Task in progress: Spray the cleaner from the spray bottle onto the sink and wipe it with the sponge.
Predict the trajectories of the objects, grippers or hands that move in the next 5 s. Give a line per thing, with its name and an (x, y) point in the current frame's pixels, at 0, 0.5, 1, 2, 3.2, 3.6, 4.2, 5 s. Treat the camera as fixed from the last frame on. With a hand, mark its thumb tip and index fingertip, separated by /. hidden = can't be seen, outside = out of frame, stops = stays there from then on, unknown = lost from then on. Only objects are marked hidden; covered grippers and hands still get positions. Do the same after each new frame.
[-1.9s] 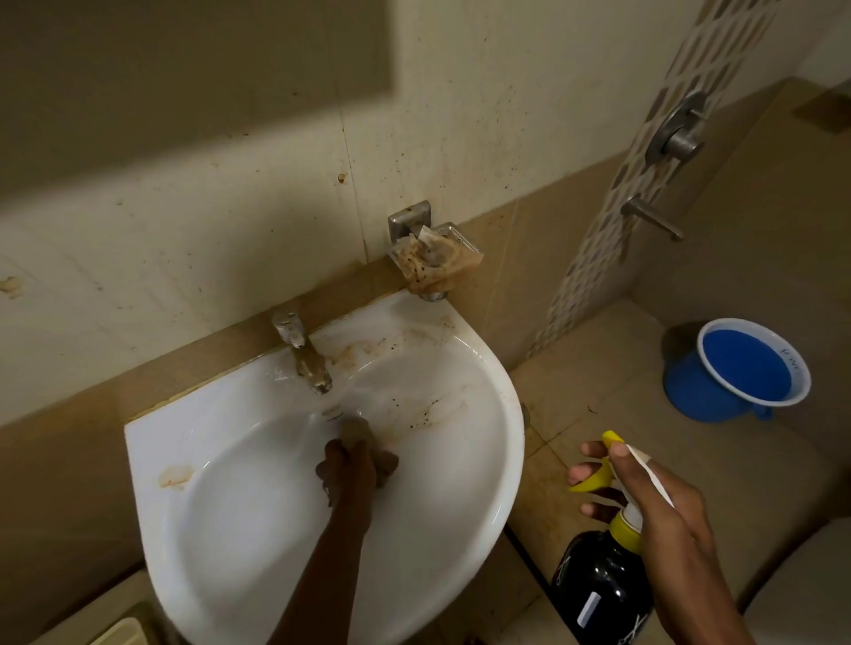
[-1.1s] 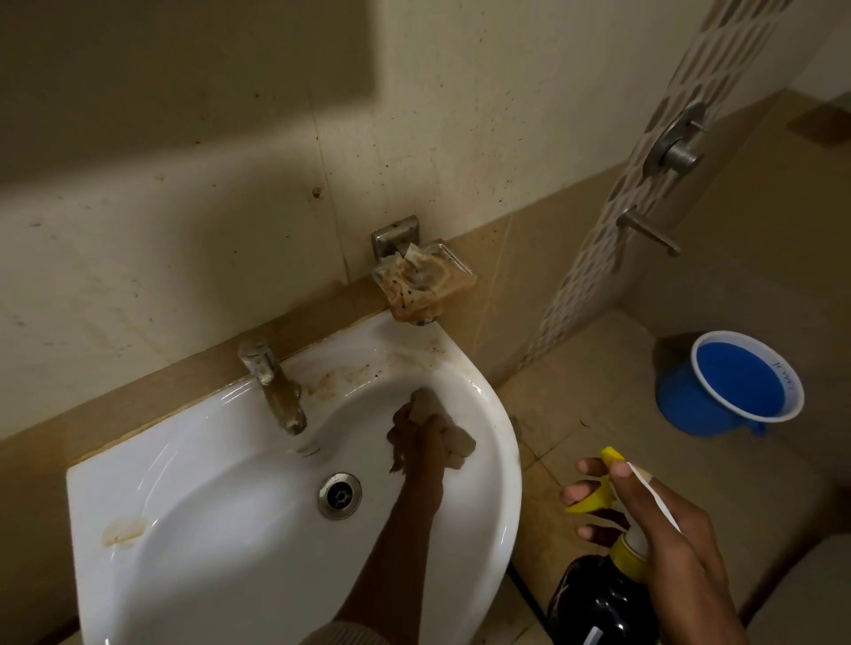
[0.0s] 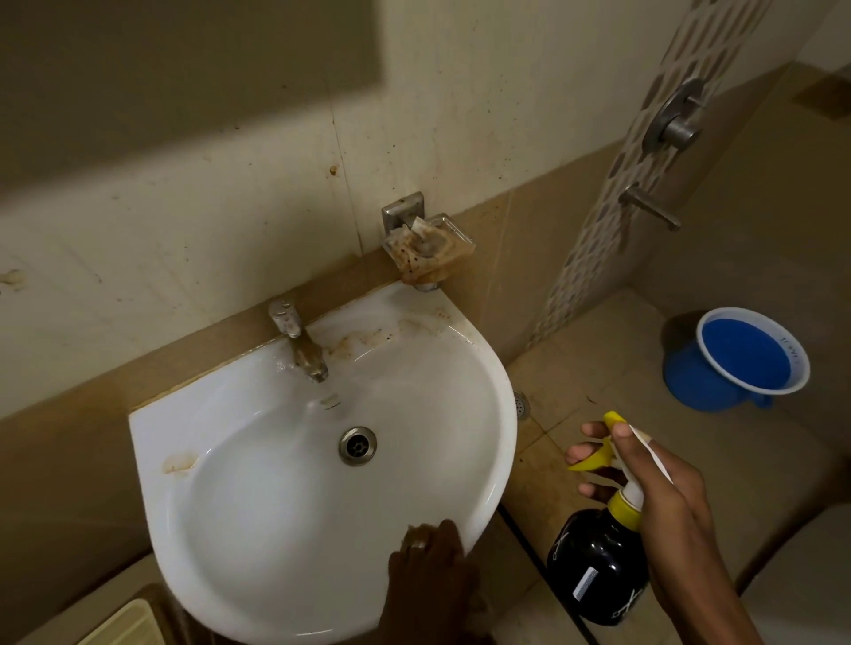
brown cleaning cloth (sponge): (471, 601) (348, 430) (406, 464) (160, 435) (337, 610) (451, 559) (449, 443) (343, 347)
black spray bottle with yellow trigger: (604, 545) (535, 510) (540, 508) (461, 553) (506, 549) (542, 540) (581, 498) (507, 457)
left hand: (478, 640)/(466, 626) (371, 427)/(358, 433) (425, 457)/(413, 458) (163, 434)/(169, 422) (351, 593)/(344, 609) (467, 565)/(437, 544) (445, 425)/(454, 433) (360, 341)/(328, 340)
right hand: (623, 427)/(581, 438) (538, 396)/(504, 413) (543, 401)/(511, 412) (457, 431)/(435, 437) (498, 422)/(470, 439) (541, 410)/(509, 428) (590, 366)/(552, 378) (485, 368)/(466, 380)

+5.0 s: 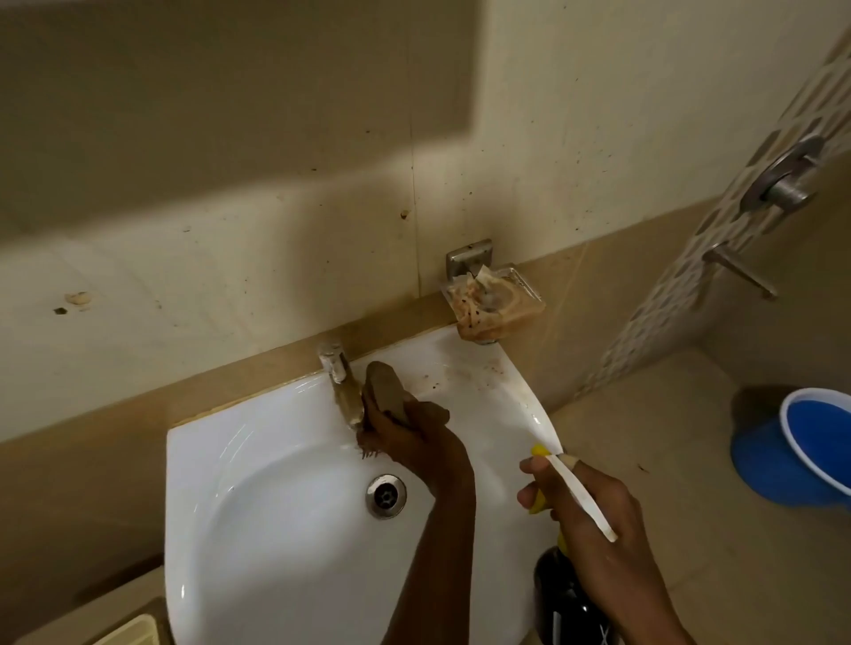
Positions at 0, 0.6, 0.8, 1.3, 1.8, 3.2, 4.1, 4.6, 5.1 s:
brown cleaning cloth (sponge): (386, 395) (425, 360) (428, 379) (511, 396) (563, 503) (458, 382) (483, 359) (561, 435) (561, 578)
black spray bottle with yellow trigger: (565, 579) (593, 561) (631, 570) (665, 603) outside outside outside (662, 618) outside
left hand: (405, 392)/(371, 384) (459, 365)/(430, 354) (484, 363)/(458, 355) (570, 416)/(555, 407) (574, 492)/(588, 493) (461, 378)/(444, 376) (509, 387)/(507, 359) (567, 459)/(571, 437) outside/(557, 595)
right hand: (548, 460)/(521, 464) (571, 449)/(556, 457) (620, 448)/(593, 459) (686, 481)/(625, 482) (793, 536)/(689, 492) (838, 626)/(705, 544) (741, 531)/(661, 513) (673, 488)/(624, 485) (703, 497)/(657, 499)

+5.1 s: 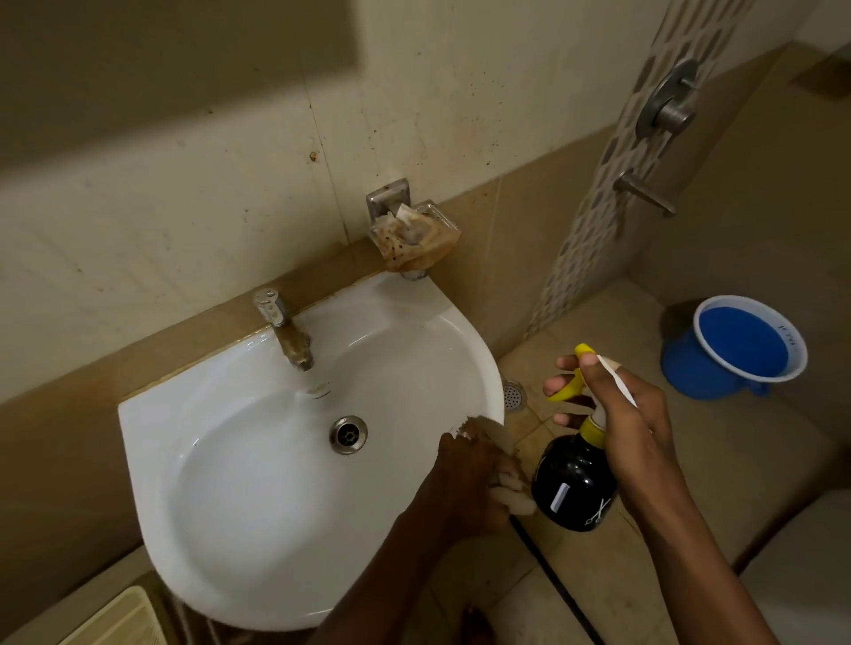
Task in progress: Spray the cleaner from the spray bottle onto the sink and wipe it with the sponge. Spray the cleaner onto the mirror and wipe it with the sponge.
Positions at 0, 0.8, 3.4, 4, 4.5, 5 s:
brown cleaning cloth (sponge): (500, 459) (368, 363) hidden hidden hidden hidden
black spray bottle with yellow trigger: (578, 465) (533, 477) hidden hidden hidden hidden
left hand: (494, 516)/(498, 474) (371, 370)/(363, 349) unknown
right hand: (584, 354)/(554, 366) (532, 364)/(503, 376) unknown

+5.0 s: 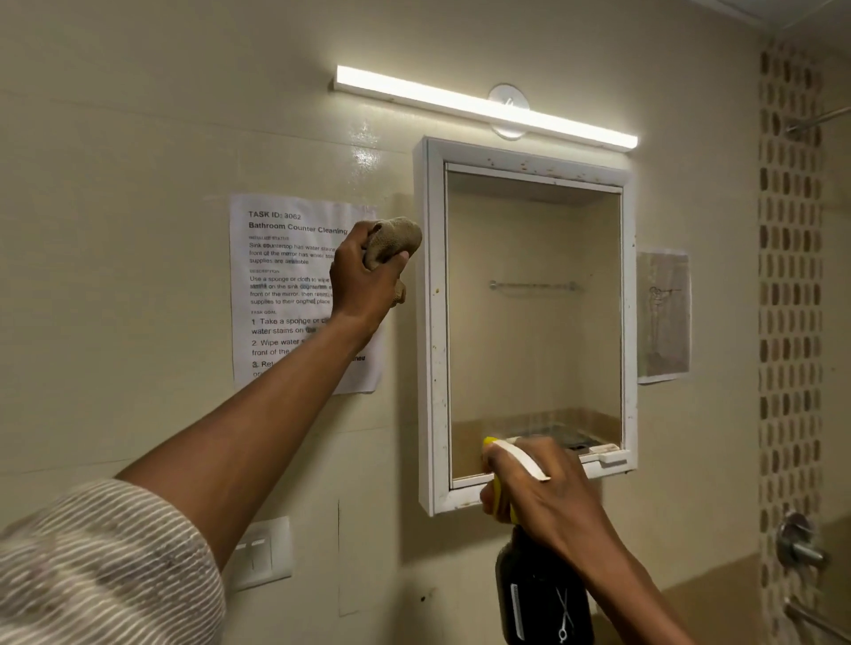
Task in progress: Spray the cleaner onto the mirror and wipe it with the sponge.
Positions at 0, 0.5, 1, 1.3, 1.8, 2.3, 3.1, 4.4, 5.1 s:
brown cleaning cloth (sponge): (392, 245) (419, 144) (442, 222) (443, 279) (445, 431) (447, 511) (361, 214) (472, 151) (590, 164)
black spray bottle with yellow trigger: (540, 572) (546, 566) (521, 502) (518, 464) (543, 500) (596, 538) (527, 344) (663, 341) (740, 362)
left hand: (405, 255)/(393, 238) (416, 166)/(418, 134) (443, 238)/(450, 217) (447, 309)/(452, 284) (455, 458)/(462, 429) (471, 530)/(469, 496) (369, 213)/(340, 209) (527, 173)/(515, 139) (629, 194)/(625, 163)
right hand: (494, 453)/(495, 492) (501, 440)/(491, 482) (497, 376)/(479, 405) (505, 353)/(487, 375) (528, 383)/(507, 407) (566, 397)/(542, 422) (528, 212)/(503, 254) (667, 225)/(638, 253) (736, 260)/(708, 285)

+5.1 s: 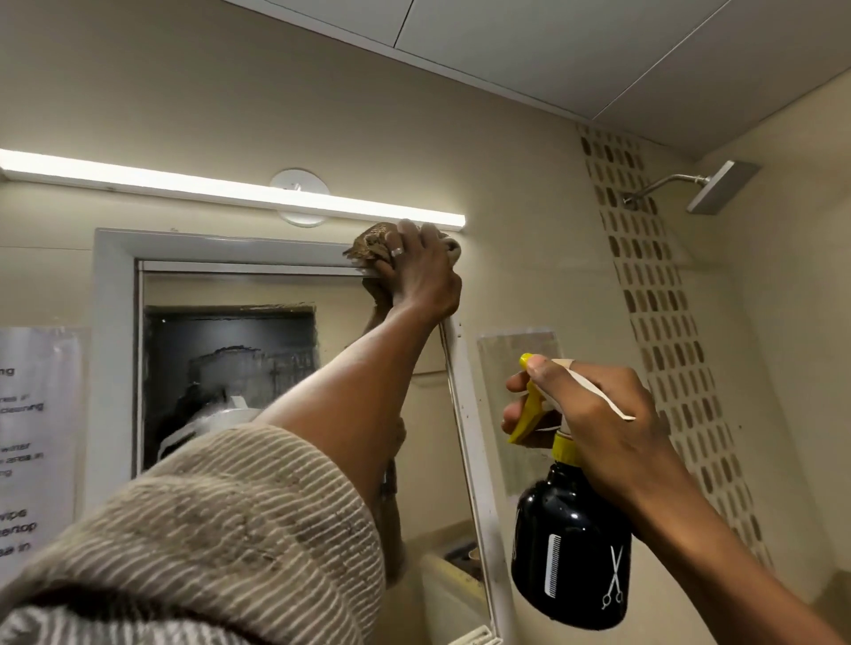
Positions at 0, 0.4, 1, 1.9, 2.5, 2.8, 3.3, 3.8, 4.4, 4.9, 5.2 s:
brown cleaning cloth (sponge): (387, 246) (437, 264) (467, 435) (422, 429) (472, 502) (510, 582) outside outside outside outside outside
black spray bottle with yellow trigger: (570, 521) (659, 518) (725, 573) outside outside outside outside outside outside outside outside
left hand: (439, 276)/(428, 241) (481, 303)/(473, 274) (519, 484)/(516, 452) (429, 439)/(411, 407) (512, 574)/(517, 530) outside/(540, 627) outside outside outside outside outside
right hand: (536, 356)/(510, 396) (611, 350)/(589, 400) (654, 373)/(623, 420) (598, 619)/outside outside outside outside outside outside outside outside

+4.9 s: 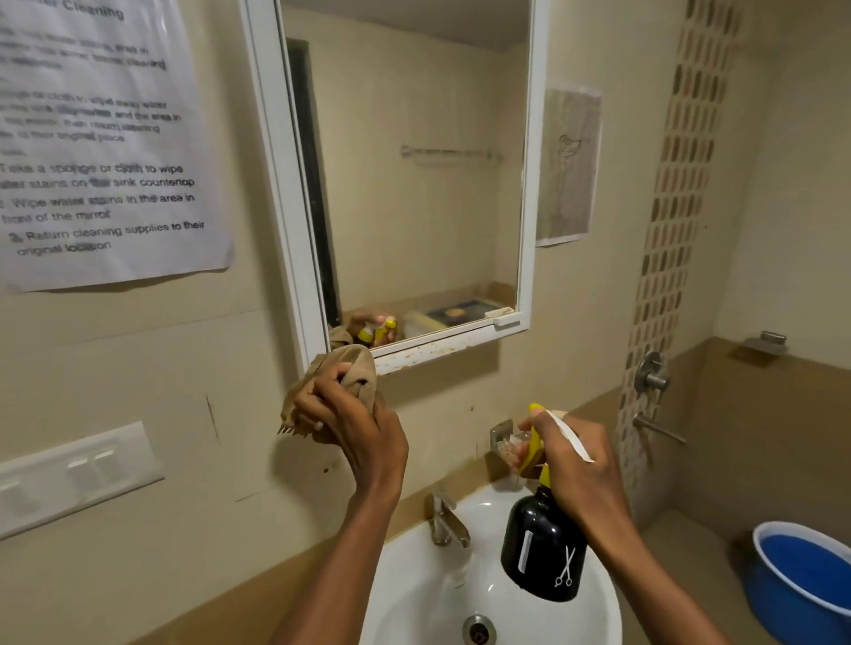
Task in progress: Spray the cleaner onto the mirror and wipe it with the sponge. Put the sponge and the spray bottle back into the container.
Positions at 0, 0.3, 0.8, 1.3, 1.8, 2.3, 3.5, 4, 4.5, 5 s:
brown cleaning cloth (sponge): (340, 380) (359, 363) (458, 341) (502, 379) (434, 362) (545, 266) (446, 345) (318, 384) outside outside
black spray bottle with yellow trigger: (543, 528) (579, 518) (667, 503) (681, 516) (603, 490) (682, 420) (611, 465) (481, 538) outside outside
left hand: (373, 393)/(352, 367) (400, 383)/(375, 357) (495, 363)/(479, 337) (502, 392)/(509, 372) (451, 383)/(443, 358) (549, 277)/(559, 243) (445, 399)/(447, 390) (297, 446)/(307, 431) outside outside
right hand: (533, 414)/(519, 448) (562, 401)/(544, 429) (639, 389)/(619, 409) (653, 396)/(631, 427) (584, 377)/(566, 399) (666, 338)/(645, 354) (595, 361)/(574, 401) (453, 402)/(433, 432) (238, 627)/outside outside

